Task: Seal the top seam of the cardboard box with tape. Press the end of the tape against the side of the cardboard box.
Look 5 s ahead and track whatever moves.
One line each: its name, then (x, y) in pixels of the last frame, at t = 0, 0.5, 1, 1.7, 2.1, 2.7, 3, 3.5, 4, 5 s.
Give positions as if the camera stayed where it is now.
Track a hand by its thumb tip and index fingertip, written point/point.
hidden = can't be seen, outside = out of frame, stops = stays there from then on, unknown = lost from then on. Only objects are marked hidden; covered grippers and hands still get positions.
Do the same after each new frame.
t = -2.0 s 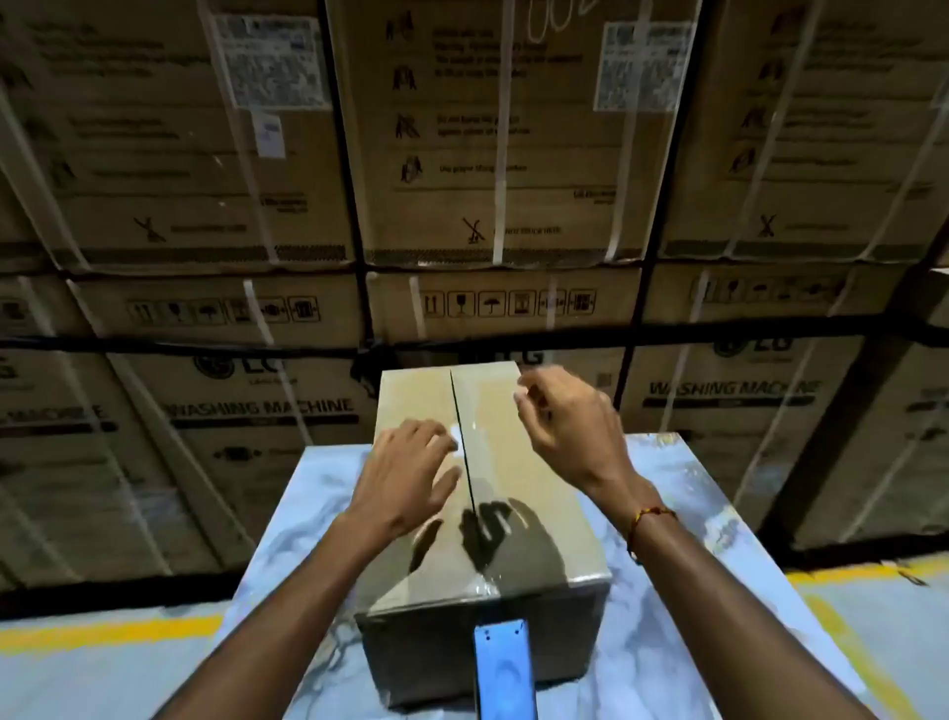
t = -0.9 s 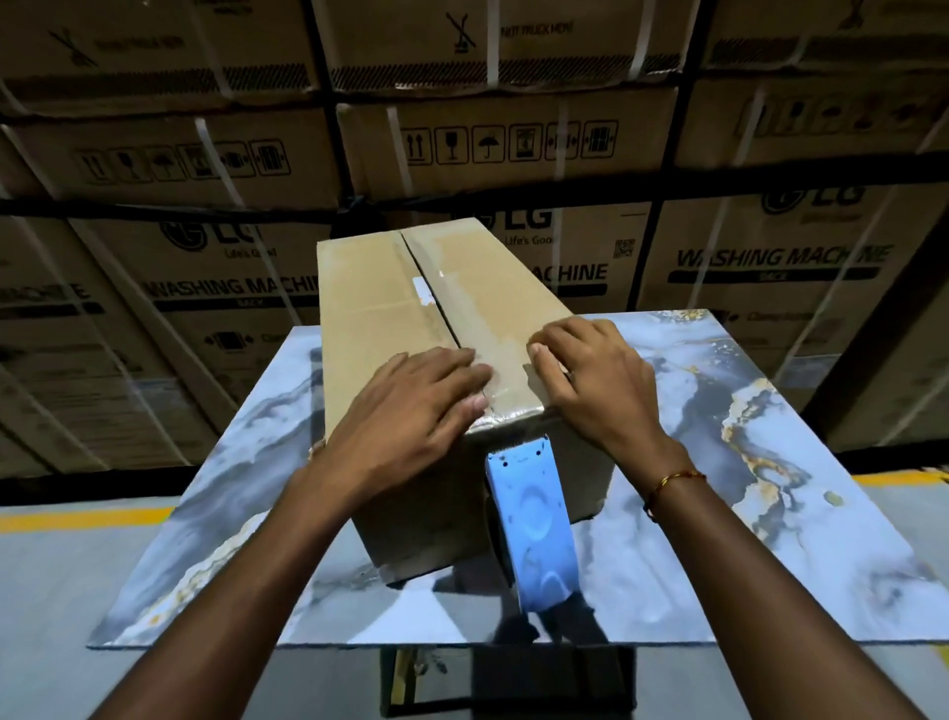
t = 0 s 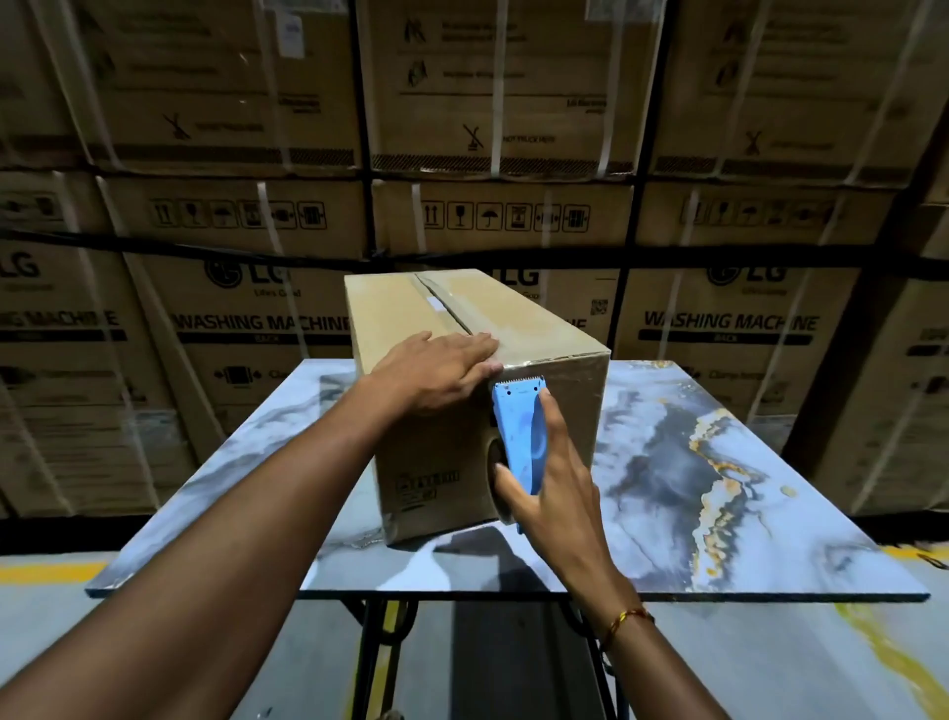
blue tape dispenser with tape roll: (519, 445) (540, 510) (542, 505) (583, 536) (634, 519) (650, 518) (628, 523) stops
left hand: (497, 363)/(497, 336) (500, 372)/(496, 337) (505, 402)/(502, 336) (492, 394)/(492, 331) (487, 386)/(486, 327) (484, 387)/(487, 328) (485, 386)/(484, 329) (475, 387)/(481, 327) (456, 401)/(474, 331) (467, 372)/(448, 330)
right hand: (499, 467)/(547, 385) (526, 530)/(560, 442) (534, 502)/(533, 429) (578, 508)/(591, 498) (642, 487)/(636, 509) (660, 469)/(666, 470) (579, 415)/(574, 424) (496, 396)/(498, 407) (492, 400)/(497, 410) (483, 396)/(500, 430)

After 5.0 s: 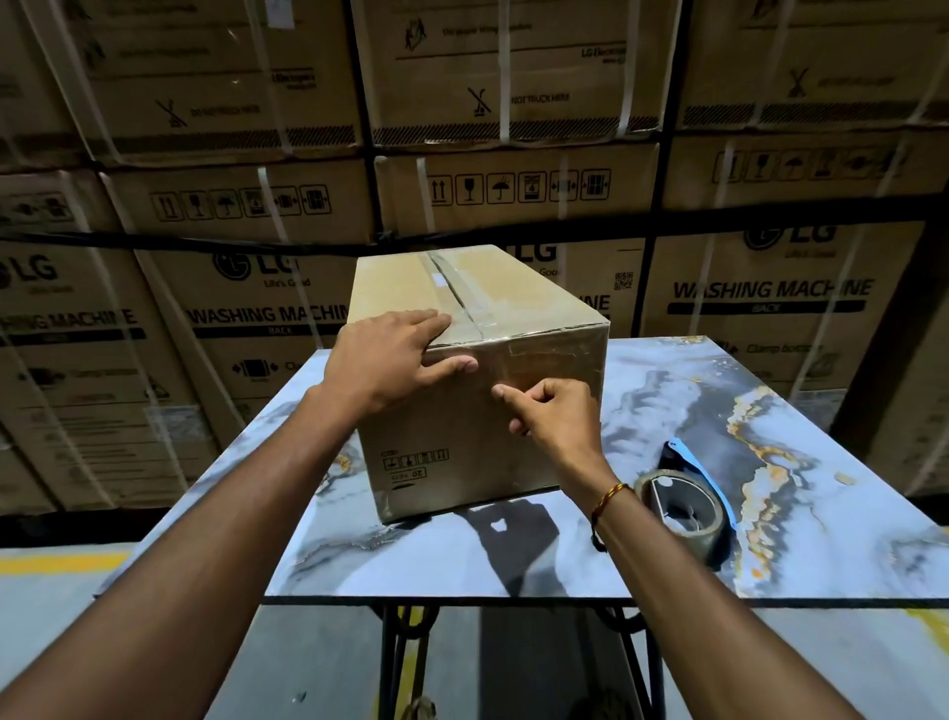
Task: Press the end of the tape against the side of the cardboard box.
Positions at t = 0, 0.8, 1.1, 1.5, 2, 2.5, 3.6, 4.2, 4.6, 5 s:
left hand: (475, 357)/(454, 311) (450, 340)/(442, 307) (450, 341)/(441, 308) (448, 340)/(440, 308) (451, 341)/(441, 309) (453, 336)/(441, 309) (475, 371)/(428, 338) (479, 374)/(429, 335) (499, 334)/(478, 324) (486, 323)/(476, 300)
right hand: (495, 382)/(515, 419) (480, 348)/(517, 328) (493, 383)/(512, 325) (484, 363)/(515, 330) (478, 356)/(513, 332) (500, 390)/(505, 323) (521, 375)/(505, 322) (522, 377)/(505, 319) (524, 378)/(505, 323) (529, 378)/(506, 324)

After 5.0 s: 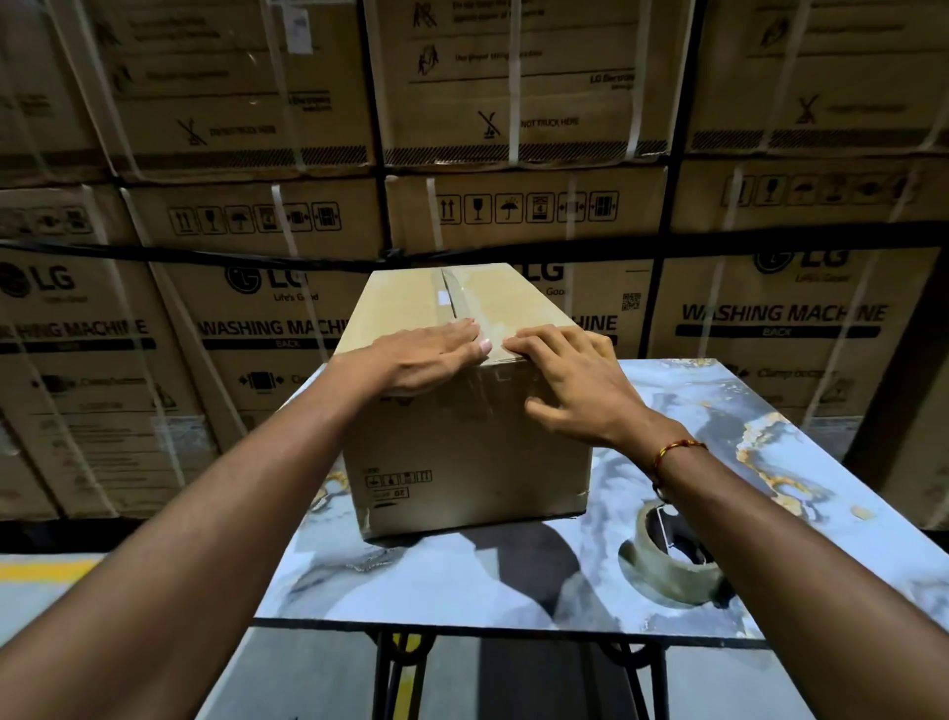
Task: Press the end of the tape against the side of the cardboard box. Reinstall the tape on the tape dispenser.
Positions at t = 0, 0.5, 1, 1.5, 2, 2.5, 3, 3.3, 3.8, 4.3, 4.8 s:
blue tape dispenser with tape roll: (681, 557) (681, 557) (681, 557) (681, 557) (681, 557) (681, 557) (702, 557) (707, 546) (740, 546) (718, 532) (728, 536)
left hand: (488, 343)/(479, 319) (470, 414)/(470, 333) (441, 421)/(424, 328) (444, 419)/(426, 327) (445, 420)/(424, 331) (435, 433)/(425, 356) (653, 550)/(625, 532) (684, 538)/(641, 525) (699, 532)/(690, 486) (695, 591)/(685, 540) (671, 547)/(672, 523)
right hand: (531, 400)/(509, 345) (526, 400)/(508, 344) (477, 367)/(515, 353) (454, 394)/(516, 354) (504, 425)/(508, 347) (588, 446)/(583, 380) (727, 533)/(725, 521) (721, 543)/(732, 542) (773, 570)/(789, 551) (741, 588)/(767, 517) (731, 602)/(724, 570)

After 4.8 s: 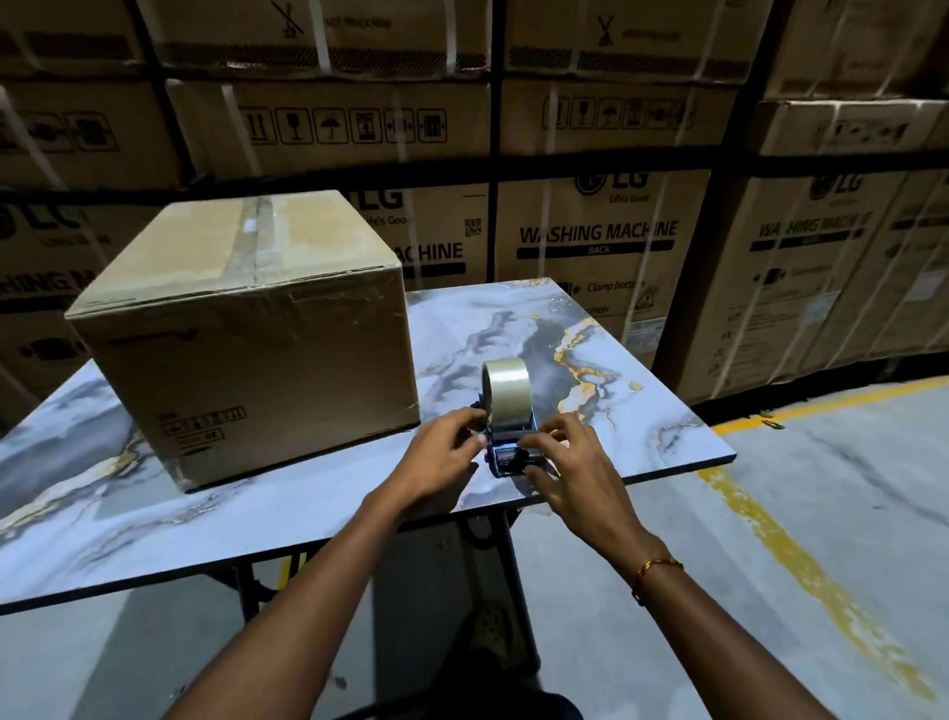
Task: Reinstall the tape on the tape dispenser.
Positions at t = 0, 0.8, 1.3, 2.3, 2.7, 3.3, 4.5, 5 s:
blue tape dispenser with tape roll: (509, 414) (505, 411) (511, 412) (511, 413) (511, 408) (500, 398) (493, 398) (487, 389)
left hand: (483, 437)/(488, 418) (521, 433)/(508, 419) (514, 415)/(497, 413) (518, 424)/(496, 410) (513, 412)/(497, 398) (467, 434)/(475, 426) (464, 459)/(462, 461) (468, 453)/(470, 453)
right hand: (530, 471)/(524, 446) (532, 460)/(536, 461) (527, 472)/(532, 481) (531, 485)/(534, 491) (528, 484)/(532, 486) (512, 461)/(518, 461) (496, 453)/(517, 405) (505, 459)/(502, 441)

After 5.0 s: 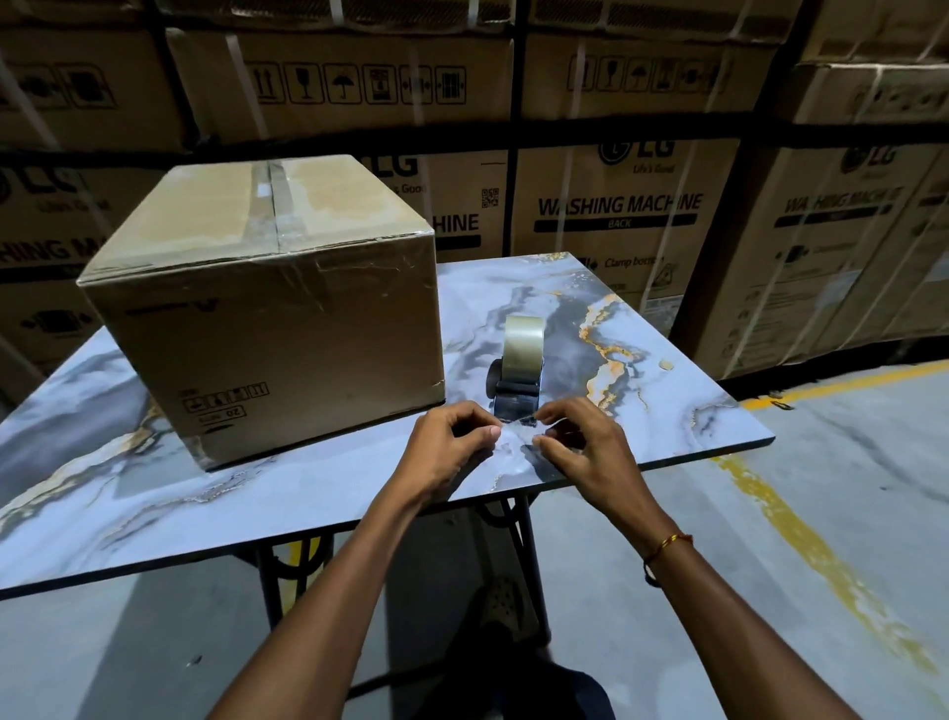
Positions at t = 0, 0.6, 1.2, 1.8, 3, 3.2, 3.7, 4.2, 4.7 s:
left hand: (500, 434)/(502, 434) (494, 420)/(501, 411) (509, 425)/(502, 428) (509, 416)/(496, 429) (506, 414)/(493, 430) (507, 412)/(495, 428) (490, 408)/(501, 422) (511, 421)/(498, 425) (507, 424)/(494, 424)
right hand: (539, 439)/(536, 421) (527, 431)/(528, 434) (534, 426)/(531, 433) (530, 418)/(532, 435) (535, 421)/(541, 419) (533, 425)/(536, 427) (540, 424)/(538, 436) (541, 426)/(540, 437) (532, 415)/(539, 435)

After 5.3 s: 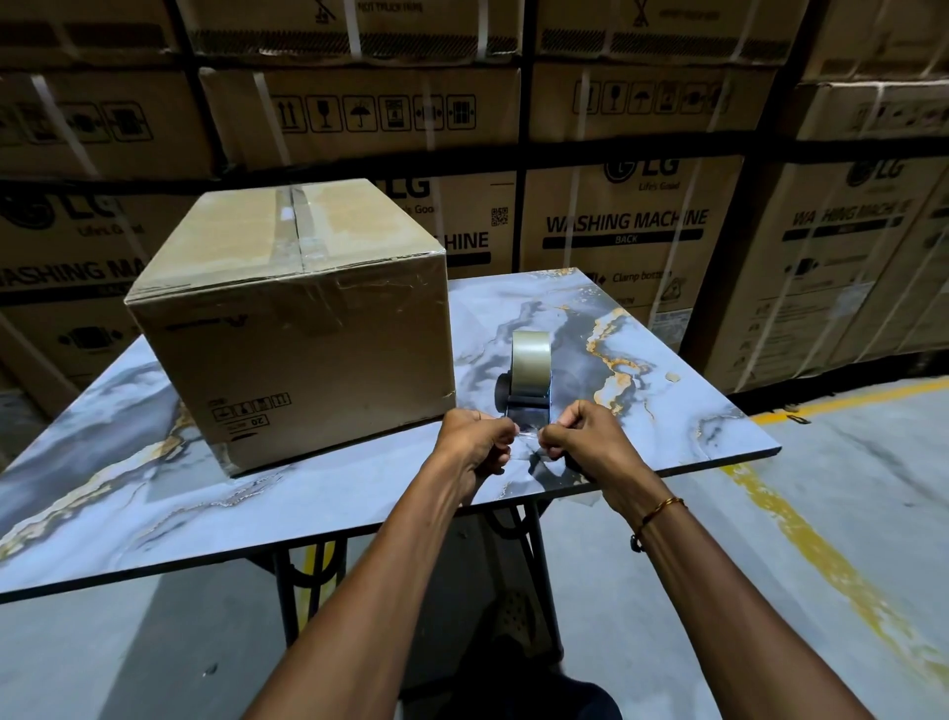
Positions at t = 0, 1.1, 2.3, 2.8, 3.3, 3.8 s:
left hand: (517, 437)/(504, 431) (537, 444)/(507, 420) (525, 452)/(493, 420) (513, 451)/(492, 423) (518, 459)/(499, 427) (524, 407)/(536, 397)
right hand: (547, 438)/(561, 426) (551, 441)/(569, 420) (544, 430)/(560, 417) (560, 428)/(566, 416) (556, 433)/(564, 422) (561, 412)/(541, 396)

